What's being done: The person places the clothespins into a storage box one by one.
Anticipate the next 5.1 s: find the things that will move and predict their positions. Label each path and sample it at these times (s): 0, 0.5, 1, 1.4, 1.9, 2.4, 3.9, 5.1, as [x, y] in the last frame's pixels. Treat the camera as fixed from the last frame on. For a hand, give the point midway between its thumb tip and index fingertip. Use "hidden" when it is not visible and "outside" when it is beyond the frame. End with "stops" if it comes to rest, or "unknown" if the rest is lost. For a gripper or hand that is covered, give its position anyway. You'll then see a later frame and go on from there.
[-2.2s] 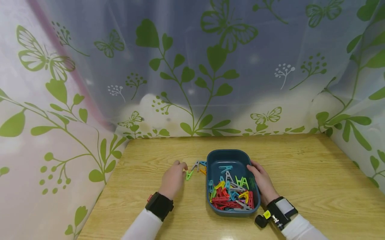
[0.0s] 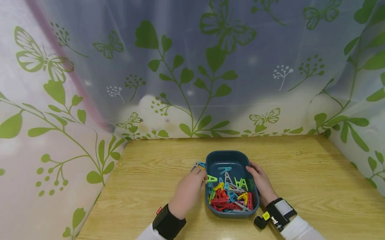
green clothespin: [211, 179] [217, 190] [218, 189] [215, 191] stops
orange clothespin: [202, 172] [202, 172] [202, 172] [202, 172] [201, 172] [203, 172] [223, 178] [221, 175]
left hand: [206, 179] [212, 188] [213, 189] [200, 171] [199, 169] [199, 171] [216, 175] [201, 165]

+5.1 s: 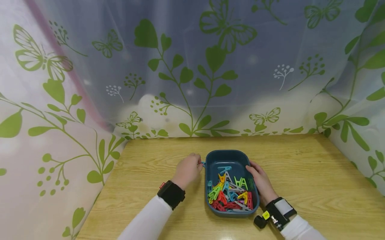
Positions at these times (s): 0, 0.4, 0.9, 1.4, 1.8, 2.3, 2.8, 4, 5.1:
gray clothespin: hidden [195, 166] [195, 166] [194, 164] [202, 157] [221, 174] [223, 182] [226, 185] [226, 185]
left hand: [201, 164] [193, 163] [189, 165] [188, 163] [196, 159] [214, 175] [215, 180] [200, 164] [199, 168]

